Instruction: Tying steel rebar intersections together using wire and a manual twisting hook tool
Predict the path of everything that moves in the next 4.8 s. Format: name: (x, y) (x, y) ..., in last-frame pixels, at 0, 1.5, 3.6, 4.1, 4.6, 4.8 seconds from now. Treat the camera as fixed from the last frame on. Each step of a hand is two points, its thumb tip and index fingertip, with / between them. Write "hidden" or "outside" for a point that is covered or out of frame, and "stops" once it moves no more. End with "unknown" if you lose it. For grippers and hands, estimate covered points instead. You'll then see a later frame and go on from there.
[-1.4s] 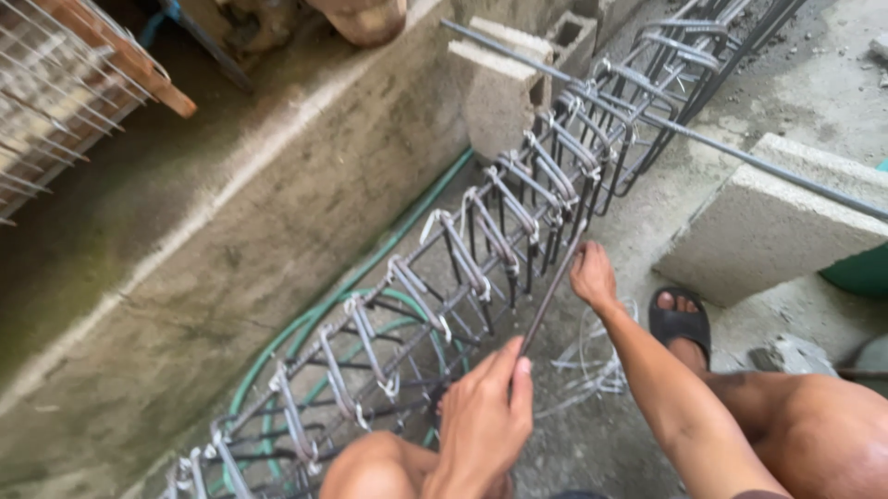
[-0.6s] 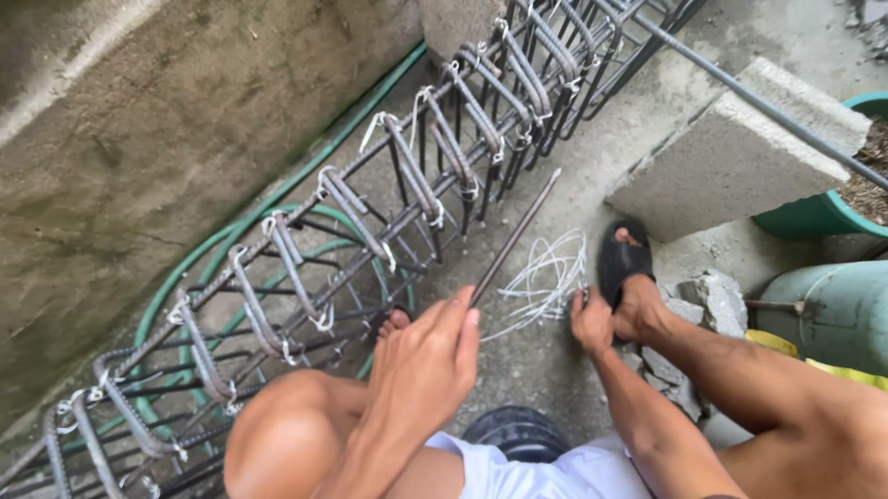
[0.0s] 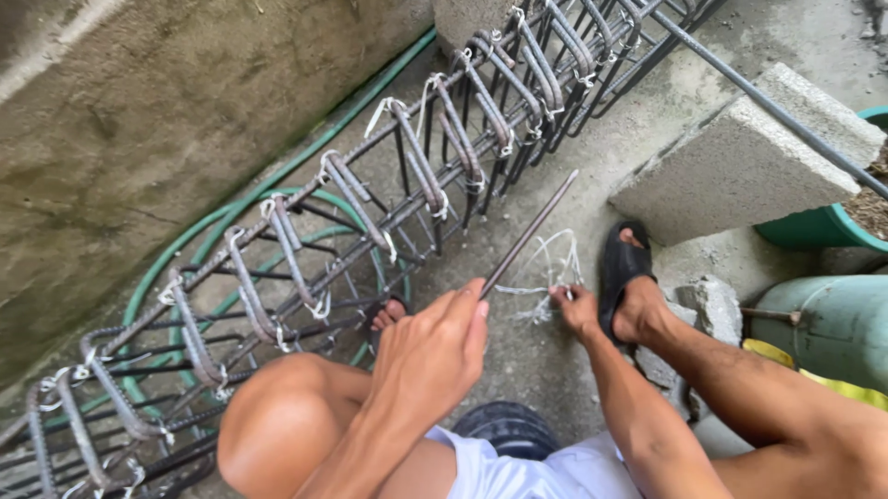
steel twisting hook tool: (524, 241) (492, 285) (449, 287) stops
folded silver tie wire: (566, 290) (601, 262) (589, 295) (574, 282) (580, 256) (582, 246)
left hand: (477, 314)/(476, 286) (477, 337)/(466, 319) unknown
right hand: (552, 291)/(557, 294) (589, 284)/(593, 289) (566, 294)/(561, 299) (558, 284)/(573, 280) (569, 267)/(570, 264) (578, 268)/(574, 260)

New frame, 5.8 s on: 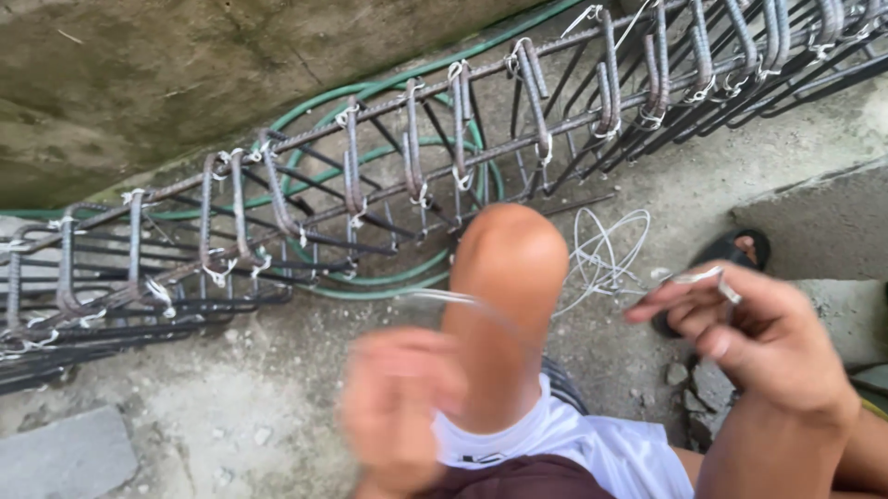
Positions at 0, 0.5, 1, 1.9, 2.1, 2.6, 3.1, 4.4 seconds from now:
steel twisting hook tool: (572, 207) (572, 207) (572, 207) (553, 218) (545, 234) (568, 260) (688, 199) (655, 198)
folded silver tie wire: (705, 279) (696, 231) (676, 249) (683, 236) (692, 229) (725, 159) (741, 169) (654, 160)
short strand of tie wire: (447, 298) (283, 465) hidden hidden hidden hidden hidden hidden
left hand: (410, 364)/(433, 350) (260, 476)/(255, 464) (296, 410)/(287, 397) (505, 235)/(501, 229) (545, 260)/(536, 252) (558, 294)/(547, 301) (619, 280)/(606, 278) (641, 279)/(636, 290)
right hand: (698, 342)/(664, 300) (692, 231)/(677, 235) (680, 254)/(671, 256) (693, 246)/(676, 247) (703, 234)/(686, 236) (746, 170)/(732, 180) (739, 177)/(737, 175) (658, 163)/(657, 162)

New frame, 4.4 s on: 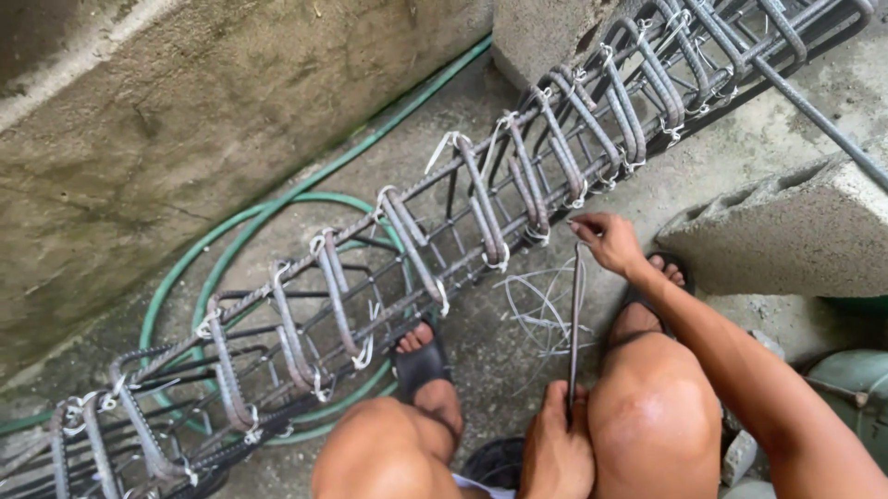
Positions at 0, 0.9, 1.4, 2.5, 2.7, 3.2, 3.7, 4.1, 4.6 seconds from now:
steel twisting hook tool: (574, 333) (576, 347) (569, 344) (564, 341) (568, 342) (570, 341) (560, 343) stops
folded silver tie wire: (573, 225) (562, 251) (559, 251) (572, 253) (572, 251) (575, 252) (573, 241) (572, 233) (569, 232)
left hand: (582, 398)/(581, 403) (567, 416)/(561, 401) (563, 406)/(559, 397) (557, 407)/(547, 404) (566, 410)/(550, 409) (567, 409)/(549, 410) (552, 406)/(542, 400) (558, 396)/(549, 393) (558, 390)/(543, 394)
right hand: (577, 228)/(576, 224) (559, 230)/(574, 209) (563, 227)/(555, 235) (561, 224)/(567, 202) (562, 229)/(569, 204) (561, 223)/(562, 209) (562, 223)/(569, 223) (561, 217)/(561, 223) (561, 217)/(561, 216)

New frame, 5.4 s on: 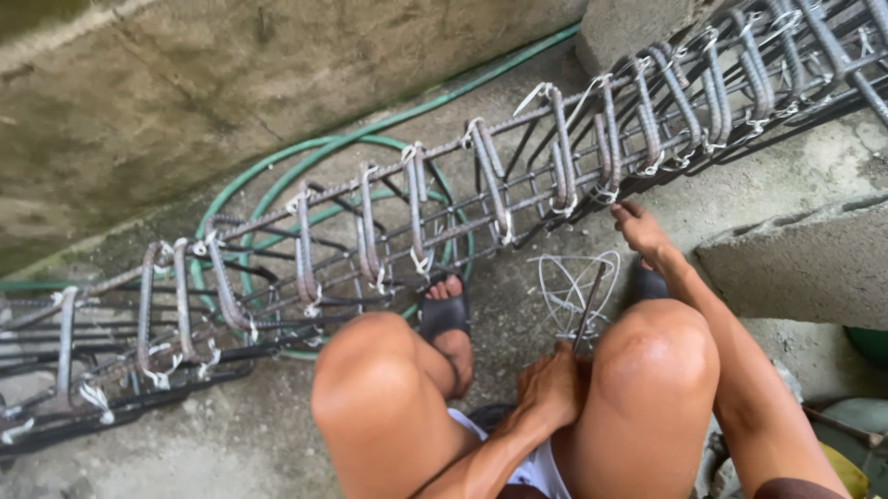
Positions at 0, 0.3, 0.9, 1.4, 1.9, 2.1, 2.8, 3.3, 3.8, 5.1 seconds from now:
steel twisting hook tool: (586, 313) (591, 317) (602, 313) (628, 349) (601, 342) (575, 334) (625, 263) (618, 261) (612, 258) (623, 260)
folded silver tie wire: (612, 200) (615, 200) (621, 203) (626, 197) (618, 210) (621, 225) (622, 222) (626, 223) stops
left hand: (577, 371)/(565, 368) (580, 374)/(566, 369) (596, 374)/(574, 373) (618, 404)/(596, 401) (593, 396)/(570, 369) (571, 378)/(546, 357) (599, 324)/(584, 290) (590, 313)/(584, 286) (575, 303)/(571, 281) (606, 303)/(602, 303)
right hand: (618, 207)/(615, 210) (621, 208)/(614, 213) (630, 222)/(623, 203) (641, 234)/(625, 220) (632, 233)/(624, 235) (628, 234)/(620, 239) (630, 245)/(621, 244) stops

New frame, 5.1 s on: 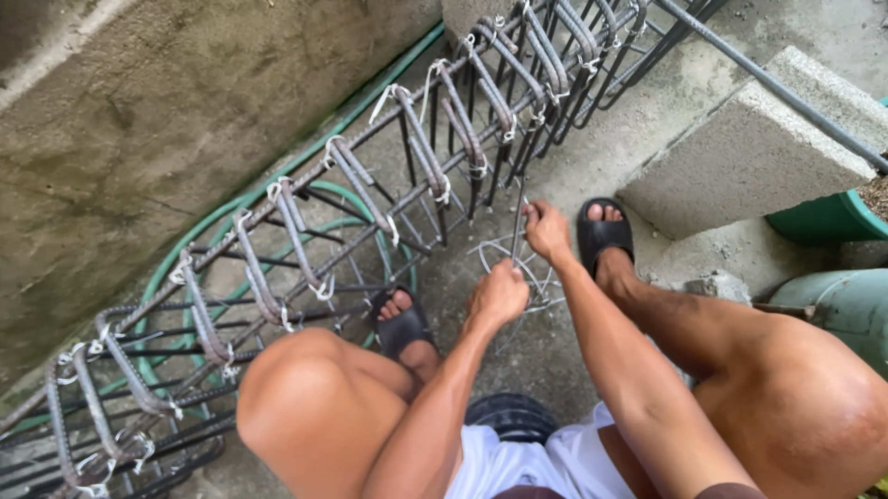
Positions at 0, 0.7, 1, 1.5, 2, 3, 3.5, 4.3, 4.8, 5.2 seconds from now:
steel twisting hook tool: (516, 230) (510, 230) (508, 232) (502, 229) (508, 228) (507, 239) (521, 254) (516, 248) stops
left hand: (512, 274)/(515, 274) (495, 292)/(487, 256) (491, 290)/(486, 257) (494, 292)/(480, 259) (510, 277)/(493, 255) (505, 272)/(511, 278) (539, 294)/(549, 305) (519, 265)/(533, 262) stops

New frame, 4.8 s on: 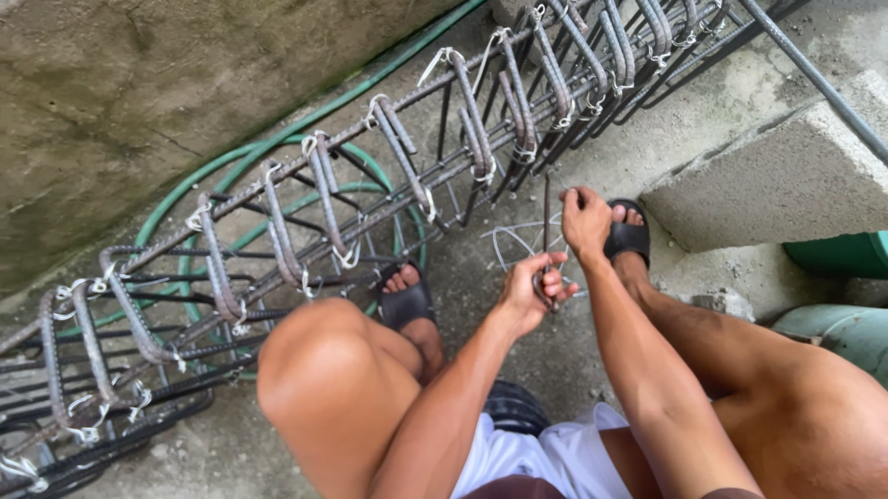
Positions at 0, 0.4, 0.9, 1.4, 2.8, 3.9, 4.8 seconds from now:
steel twisting hook tool: (545, 236) (543, 235) (544, 236) (545, 240) (524, 226) (537, 244) (541, 256)
left hand: (546, 256)/(563, 255) (542, 253)/(558, 252) (549, 267)/(567, 254) (549, 283)/(568, 261) (515, 277)/(516, 260) (540, 281)/(542, 263) (549, 283)/(548, 287)
right hand: (572, 192)/(564, 197) (570, 192)/(561, 197) (567, 191)/(564, 182) (554, 188)/(549, 194) (574, 174)/(573, 171) (538, 188)/(546, 196) (550, 180)/(541, 193)

